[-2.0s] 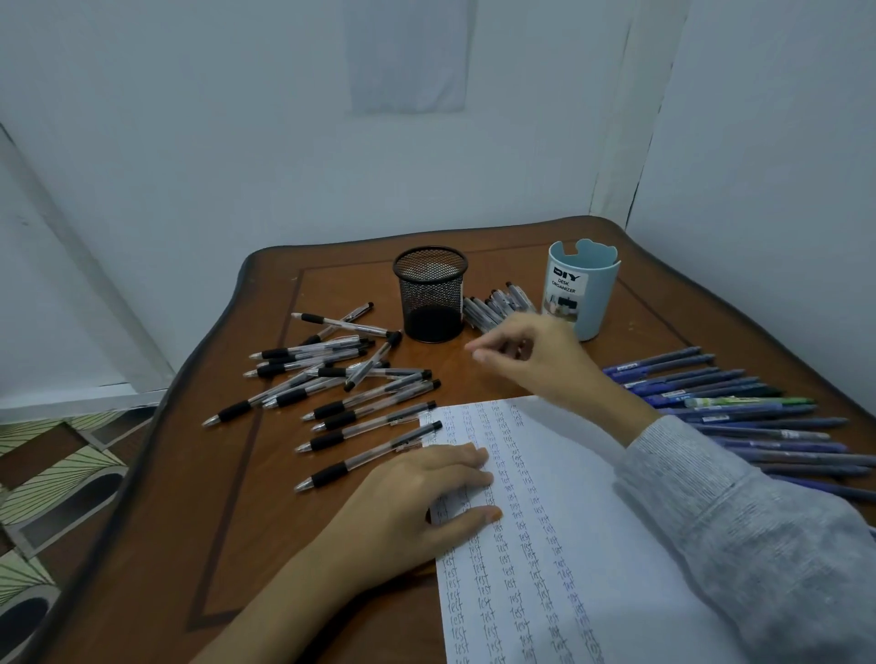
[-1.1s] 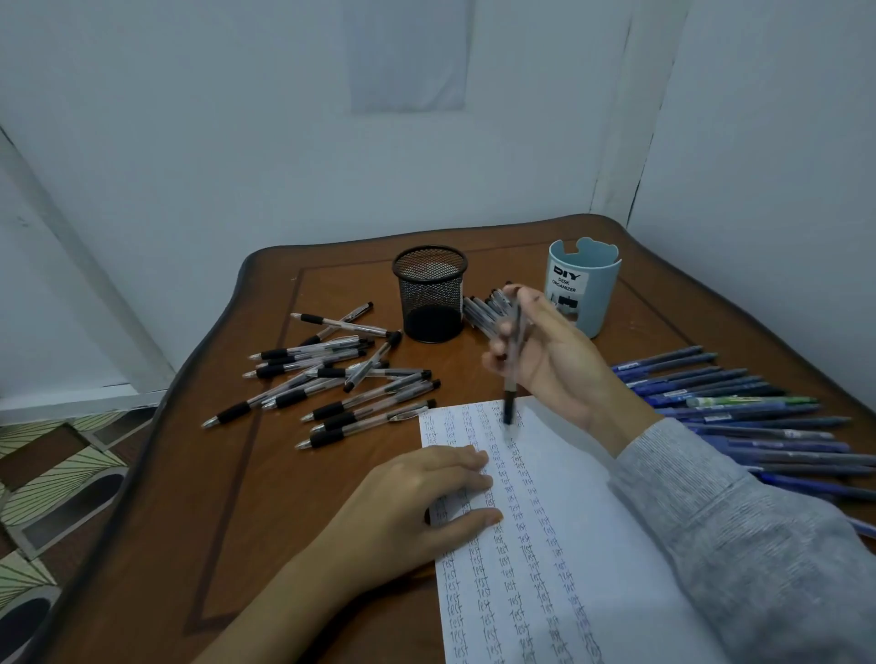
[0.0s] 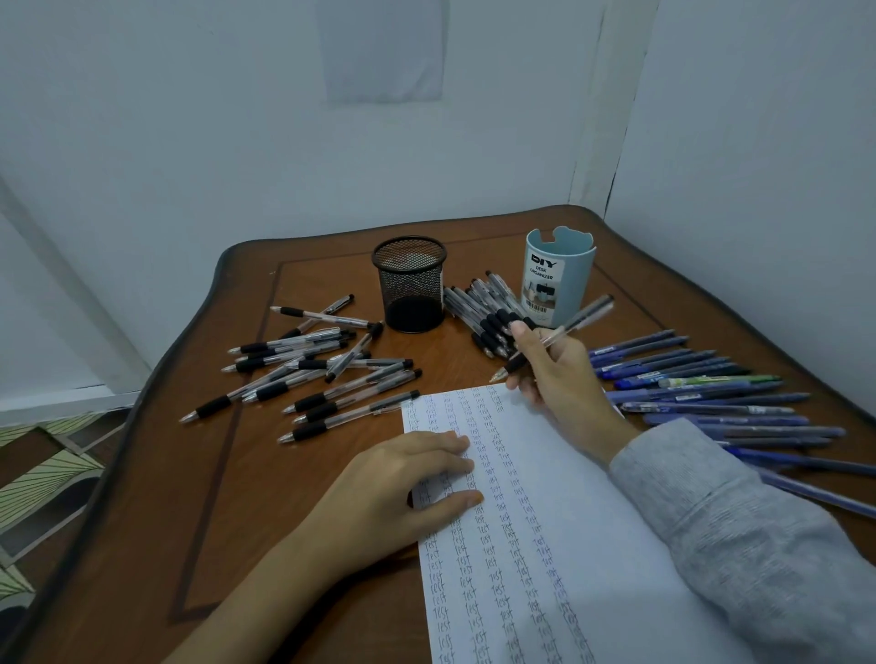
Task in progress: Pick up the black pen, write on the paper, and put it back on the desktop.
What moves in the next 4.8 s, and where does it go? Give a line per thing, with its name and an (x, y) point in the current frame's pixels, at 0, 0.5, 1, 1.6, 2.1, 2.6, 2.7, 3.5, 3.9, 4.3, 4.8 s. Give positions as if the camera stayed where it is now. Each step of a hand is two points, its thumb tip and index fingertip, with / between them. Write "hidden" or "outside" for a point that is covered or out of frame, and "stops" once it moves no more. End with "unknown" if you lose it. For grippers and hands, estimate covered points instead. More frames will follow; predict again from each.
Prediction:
clear pen with black grip: (552, 338) (554, 350) (547, 355) (550, 355) (551, 354) (549, 342) (544, 341) (529, 342) (528, 291) (516, 304) hidden
left hand: (479, 502)/(479, 467) (477, 501)/(469, 449) stops
right hand: (511, 324)/(511, 354) (506, 358)/(535, 378) (507, 374)/(527, 386) (508, 376)/(528, 386) (508, 375)/(526, 385) (506, 331)/(511, 357) (514, 322)/(499, 345) (529, 346)/(492, 342) (528, 308)/(541, 291) (510, 298)/(520, 285) (404, 374)/(398, 363)

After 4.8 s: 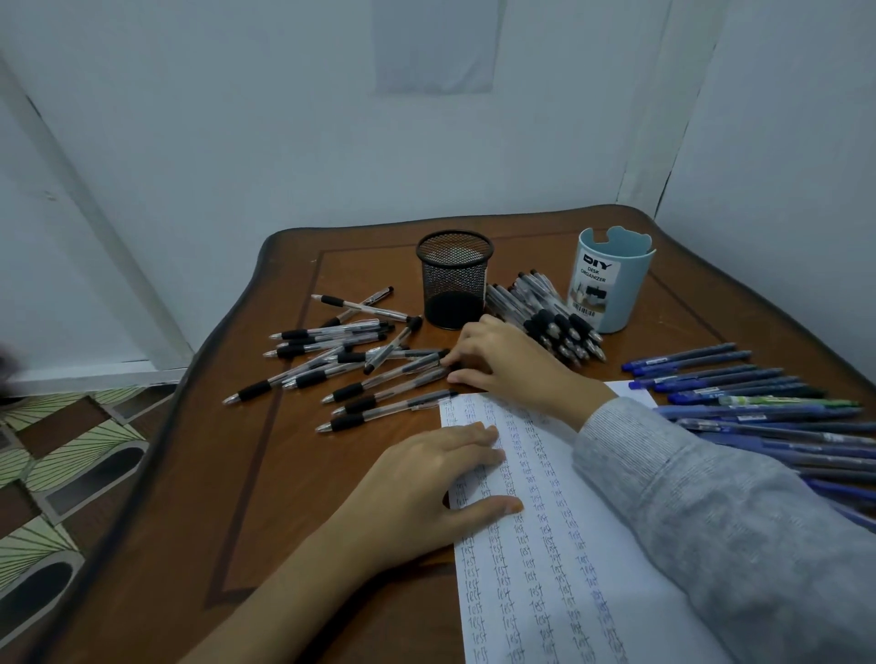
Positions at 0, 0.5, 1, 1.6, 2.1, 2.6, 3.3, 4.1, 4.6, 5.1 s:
clear pen with black grip: (391, 392) (509, 334) (624, 382) (587, 374) (610, 366) (605, 370) (611, 370) (619, 364) (588, 381) (588, 374)
right hand: (444, 371)/(437, 359) (535, 282)/(527, 292) (621, 293)/(610, 316) (571, 328)/(525, 374) (533, 357)/(569, 389) (553, 382)/(573, 395) (557, 382)/(582, 396) (555, 355)/(585, 381) (561, 338)/(552, 352) (590, 325)/(554, 334)

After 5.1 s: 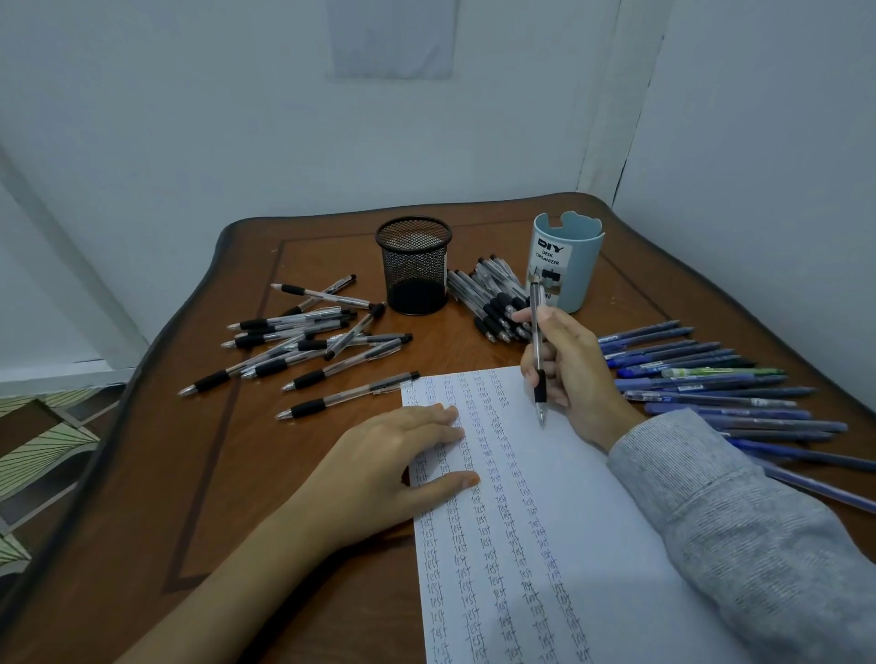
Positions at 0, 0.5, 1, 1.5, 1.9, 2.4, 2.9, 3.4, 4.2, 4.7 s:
clear pen with black grip: (538, 350) (534, 272) (497, 279) hidden hidden hidden hidden hidden hidden hidden
clear pen with black grip: (348, 396) (348, 396) (348, 396) (345, 394) (443, 316) (567, 343) (551, 344) (559, 348) (563, 353) (565, 352)
right hand: (542, 305)/(510, 315) (526, 298)/(528, 274) (502, 270)/(506, 267) (404, 386)/(393, 370) (475, 285)/(470, 286) (571, 264)/(562, 278) (551, 290)/(495, 347) (496, 339)/(530, 368) (520, 362)/(537, 374) (521, 362)/(542, 373)

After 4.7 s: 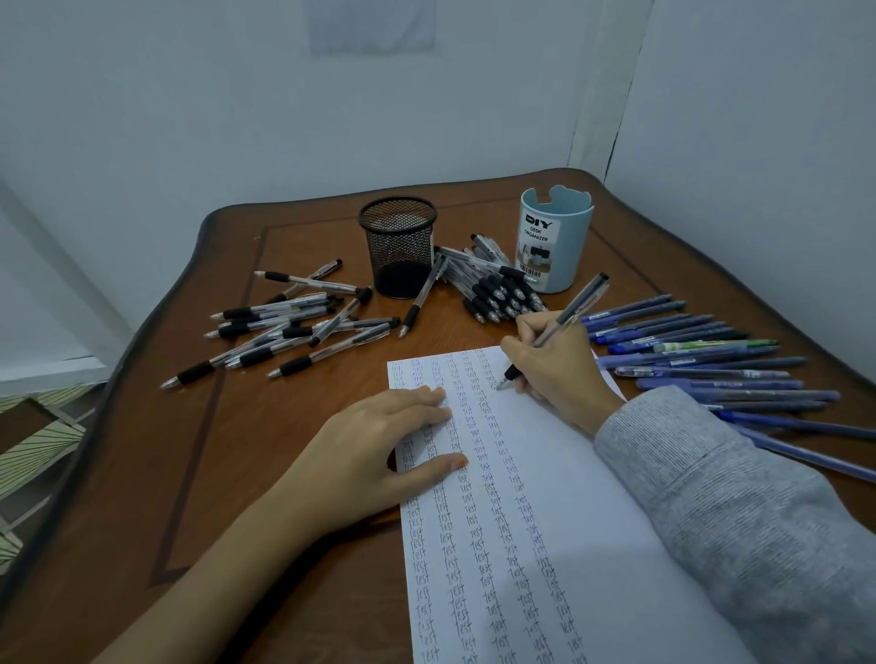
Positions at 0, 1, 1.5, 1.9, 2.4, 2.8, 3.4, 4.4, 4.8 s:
clear pen with black grip: (553, 330) (526, 321) (525, 325) (515, 315) (493, 260) hidden hidden hidden hidden
clear pen with black grip: (334, 349) (334, 349) (334, 349) (334, 349) (334, 349) (334, 349) (350, 323) (558, 338) (535, 319)
left hand: (462, 468)/(459, 413) (440, 437)/(441, 401) (439, 435)/(440, 402) (436, 437)/(444, 399) (437, 429)/(442, 393) (442, 432)/(441, 395) (451, 445)/(440, 389) (450, 453)/(441, 390) (449, 452)/(441, 390)
right hand: (510, 342)/(531, 352) (522, 287)/(489, 320) (513, 293)/(503, 321) (511, 311)/(488, 314) (490, 251)/(496, 245) (430, 270)/(423, 269) (393, 304)/(392, 303) (534, 276)/(495, 288) (489, 301)/(498, 338)

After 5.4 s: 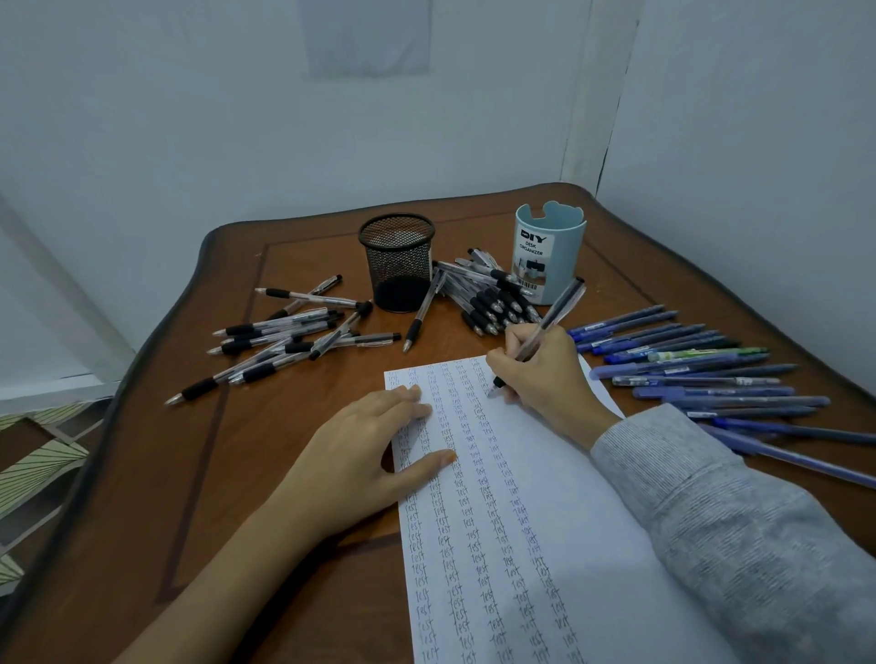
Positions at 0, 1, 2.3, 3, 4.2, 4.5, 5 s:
clear pen with black grip: (537, 337) (541, 337) (516, 337) (490, 275) hidden hidden hidden
clear pen with black grip: (338, 342) (338, 342) (338, 342) (338, 342) (456, 300) (533, 321) (540, 352)
left hand: (452, 464)/(443, 401) (451, 466)/(441, 401) (433, 428)/(424, 397) (441, 434)/(422, 392) (446, 440)/(420, 389) stops
right hand: (498, 354)/(516, 367) (502, 354)/(518, 363) (505, 310)/(484, 340) (480, 269)/(496, 268) (484, 254)/(476, 248) (526, 242)/(500, 261) (511, 304)/(475, 316)

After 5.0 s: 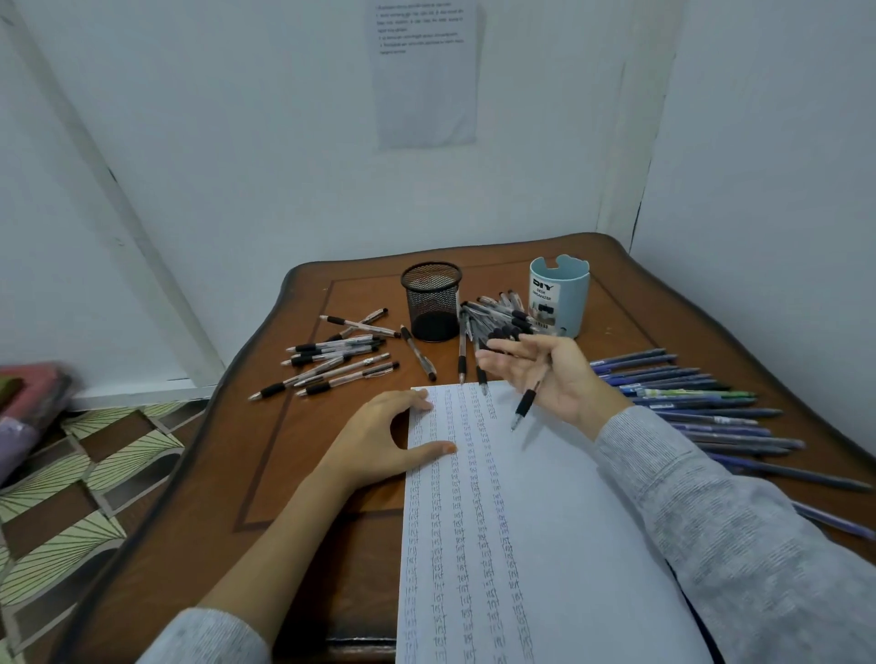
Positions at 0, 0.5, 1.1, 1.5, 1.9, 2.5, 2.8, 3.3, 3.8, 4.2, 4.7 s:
clear pen with black grip: (537, 381) (536, 369) (544, 369) (537, 371) (539, 373) (542, 373) (539, 373) (539, 373) (528, 376) (520, 376) (488, 306)
left hand: (449, 446)/(436, 405) (449, 445)/(436, 405) (448, 444)/(437, 404) (448, 443)/(437, 403) (448, 444)/(439, 404) (447, 442)/(438, 401) (447, 442)/(438, 401) (446, 440)/(439, 399) (445, 437)/(445, 401) (433, 433)/(438, 406) (437, 433)/(443, 404)
right hand: (513, 340)/(484, 348) (494, 352)/(500, 378) (517, 376)/(521, 388) (506, 382)/(519, 394) (505, 384)/(515, 395) (510, 384)/(521, 396) (508, 383)/(519, 394) (536, 333)/(517, 352) (528, 342)/(502, 358) (521, 358)/(504, 349) (482, 302)/(489, 310)

